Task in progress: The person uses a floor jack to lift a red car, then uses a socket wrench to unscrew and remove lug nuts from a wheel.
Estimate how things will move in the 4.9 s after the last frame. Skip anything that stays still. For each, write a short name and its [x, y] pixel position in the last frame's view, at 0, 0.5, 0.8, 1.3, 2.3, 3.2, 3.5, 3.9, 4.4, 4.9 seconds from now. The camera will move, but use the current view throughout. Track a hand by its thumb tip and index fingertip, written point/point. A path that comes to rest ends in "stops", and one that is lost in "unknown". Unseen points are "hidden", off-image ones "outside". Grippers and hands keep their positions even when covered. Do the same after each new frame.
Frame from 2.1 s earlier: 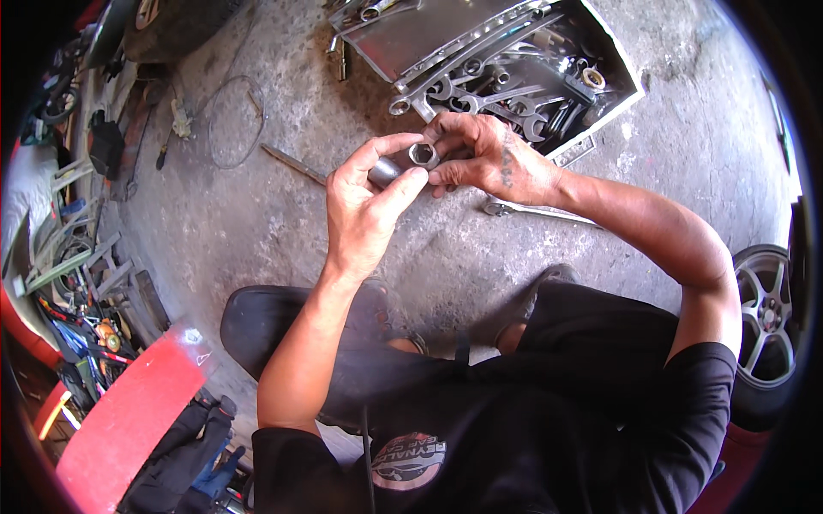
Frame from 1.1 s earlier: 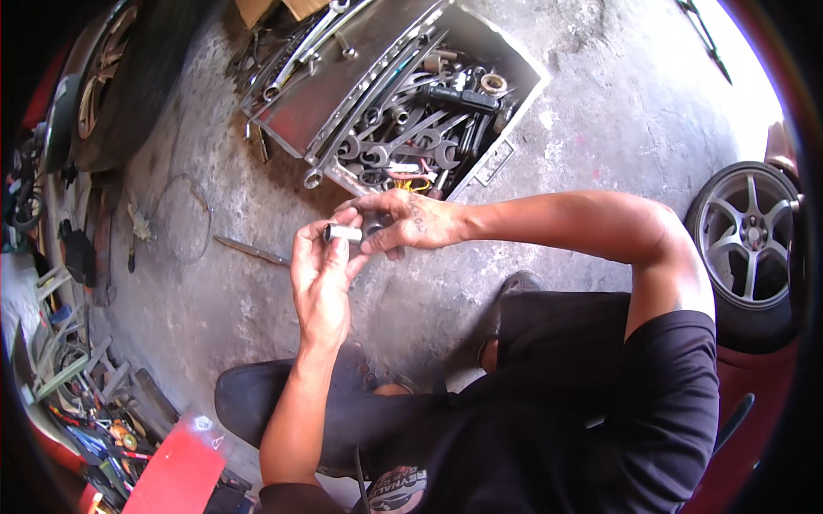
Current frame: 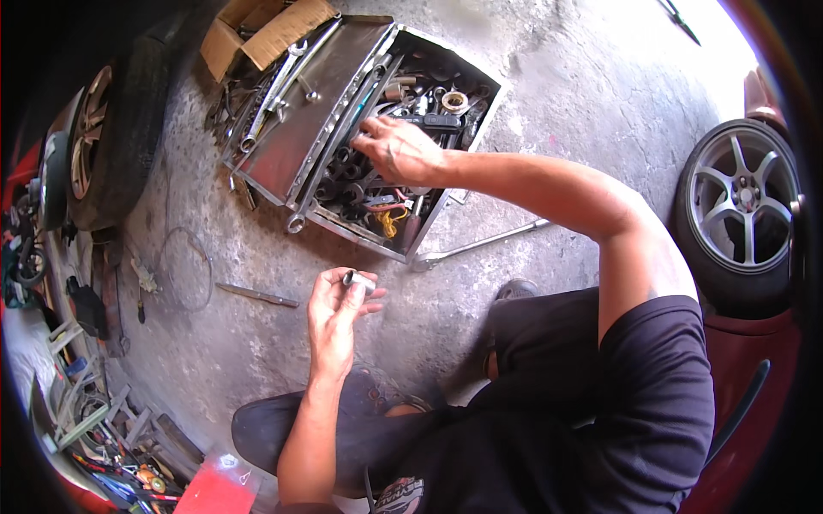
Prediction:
short chrome socket: [359, 281] [367, 286] [367, 293] [364, 294] [368, 297] [364, 291] [368, 292] [359, 294] [358, 295] [350, 288]
left hand: [358, 284]/[355, 273] [364, 290]/[362, 279] [366, 295]/[365, 283] [368, 295]/[364, 283] [368, 299]/[365, 286] [370, 293]/[367, 281] [372, 297]/[367, 284] [365, 298]/[362, 287] [364, 298]/[362, 286] [357, 288]/[354, 276]
right hand: [377, 154]/[359, 144] [421, 91]/[402, 85] [415, 79]/[393, 66] [414, 124]/[387, 101] [409, 80]/[390, 54] [428, 90]/[429, 94] [438, 95]/[442, 95] [432, 99]/[433, 95] [429, 100]/[427, 91] [395, 123]/[395, 107]

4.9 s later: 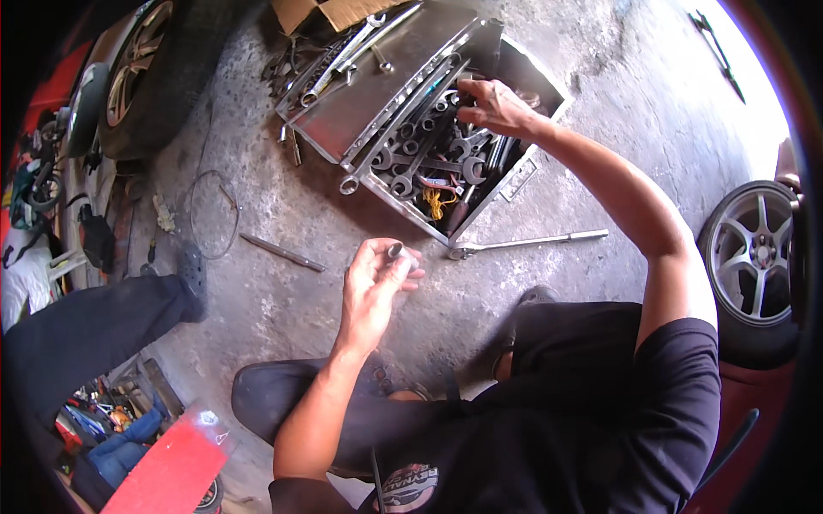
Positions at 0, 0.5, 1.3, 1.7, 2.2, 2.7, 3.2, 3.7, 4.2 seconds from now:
short chrome socket: [399, 254] [353, 228] [324, 229] [313, 230] [315, 225] [301, 233] [312, 251] [313, 240] [325, 245]
socket extension bar: hidden hidden [373, 150] [374, 176] [380, 182] [365, 205] [348, 260] [353, 251] [360, 257]
left hand: [407, 255]/[404, 245] [342, 234]/[349, 215] [329, 239]/[315, 211] [322, 240]/[309, 211] [327, 241]/[303, 216] [279, 236]/[288, 219] [292, 240]/[307, 226] [295, 238]/[311, 223] [311, 239]/[324, 225]
right hand: [466, 110]/[467, 96] [482, 59]/[469, 68] [375, 197]/[374, 181] [377, 187]/[360, 178] [401, 190]/[365, 179] [385, 220]/[354, 200] [396, 272]/[352, 248] [390, 276]/[355, 236] [396, 282]/[365, 242]

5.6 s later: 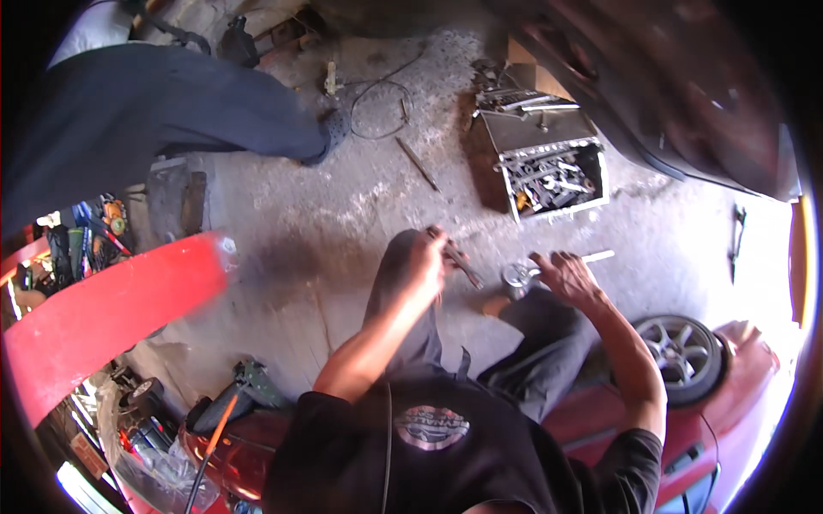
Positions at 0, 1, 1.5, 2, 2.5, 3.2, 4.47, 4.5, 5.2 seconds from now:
short chrome socket: [438, 242] [158, 473] [170, 491] [160, 489] [145, 440] [164, 422] [177, 403] [176, 404] [191, 409]
socket extension bar: [463, 266] [185, 488] [183, 497] [159, 486] [136, 427] [159, 413] [171, 395] [170, 396] [186, 401]
long chrome ratchet handle: [558, 265] [224, 511] [201, 506] [174, 496] [164, 439] [182, 423] [168, 387] [167, 386] [182, 389]
left hand: [441, 231]/[441, 227] [164, 450]/[168, 447] [171, 477]/[173, 467] [167, 491]/[162, 476] [203, 457]/[205, 444] [196, 451]/[199, 444] [163, 417]/[167, 414] [166, 421]/[170, 419] [198, 459]/[197, 457]
right hand: [541, 275]/[535, 258] outside/[187, 492] outside/[180, 498] [149, 501]/[150, 471] [115, 421]/[127, 435] [157, 399]/[162, 399] [169, 392]/[172, 391] [167, 391]/[170, 390] [178, 394]/[183, 391]

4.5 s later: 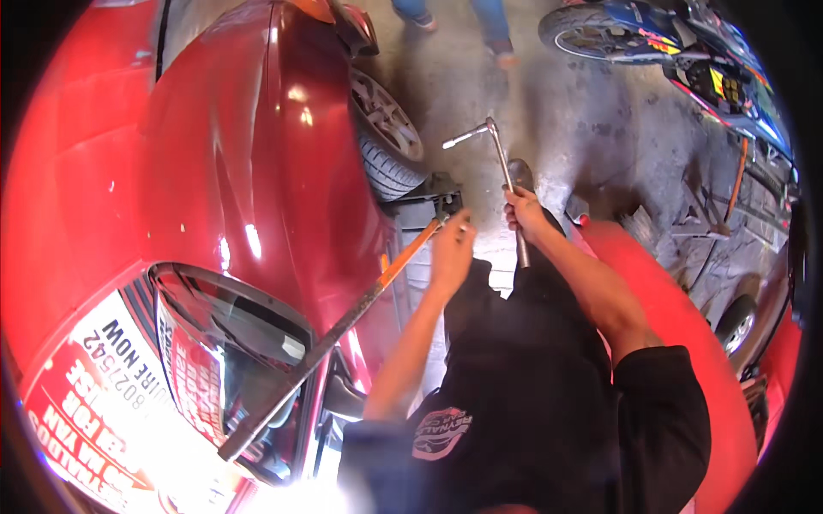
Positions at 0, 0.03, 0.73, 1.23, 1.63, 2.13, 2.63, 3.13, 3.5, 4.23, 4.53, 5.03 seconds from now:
short chrome socket: [449, 144] [447, 142] [409, 127] [385, 104] [368, 100] [368, 97] [373, 105] stops
socket extension bar: [471, 134] [469, 131] [432, 125] [403, 97] [384, 92] [381, 88] [389, 96] [386, 102] [382, 98] stops
long chrome ratchet handle: [508, 186] [509, 184] [480, 177] [448, 129] [426, 118] [413, 113] [431, 126] [425, 129] [422, 122] [423, 123] [426, 120] [429, 119]
left hand: [474, 233]/[469, 219] [456, 222]/[452, 208] [284, 152]/[275, 131] unknown
right hand: [499, 194]/[496, 191] [504, 192]/[500, 190] [485, 198]/[481, 190] [448, 141]/[447, 135] [428, 128]/[425, 123] [410, 120]/[412, 120] [433, 147]/[434, 127] [439, 158]/[438, 138] [408, 112]/[414, 103] [409, 103]/[409, 96] stops

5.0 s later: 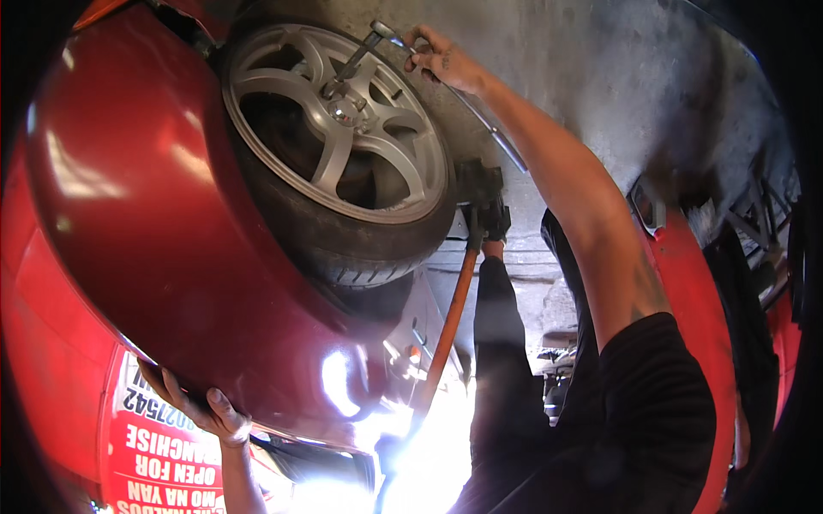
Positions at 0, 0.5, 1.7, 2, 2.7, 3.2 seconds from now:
long chrome ratchet handle: [458, 95] [444, 138] [452, 103] [448, 102] stops
right hand: [410, 56]/[404, 42] [415, 92]/[414, 75] [494, 177]/[492, 137] [490, 174]/[490, 147] [490, 165]/[496, 152] [492, 164]/[497, 156]

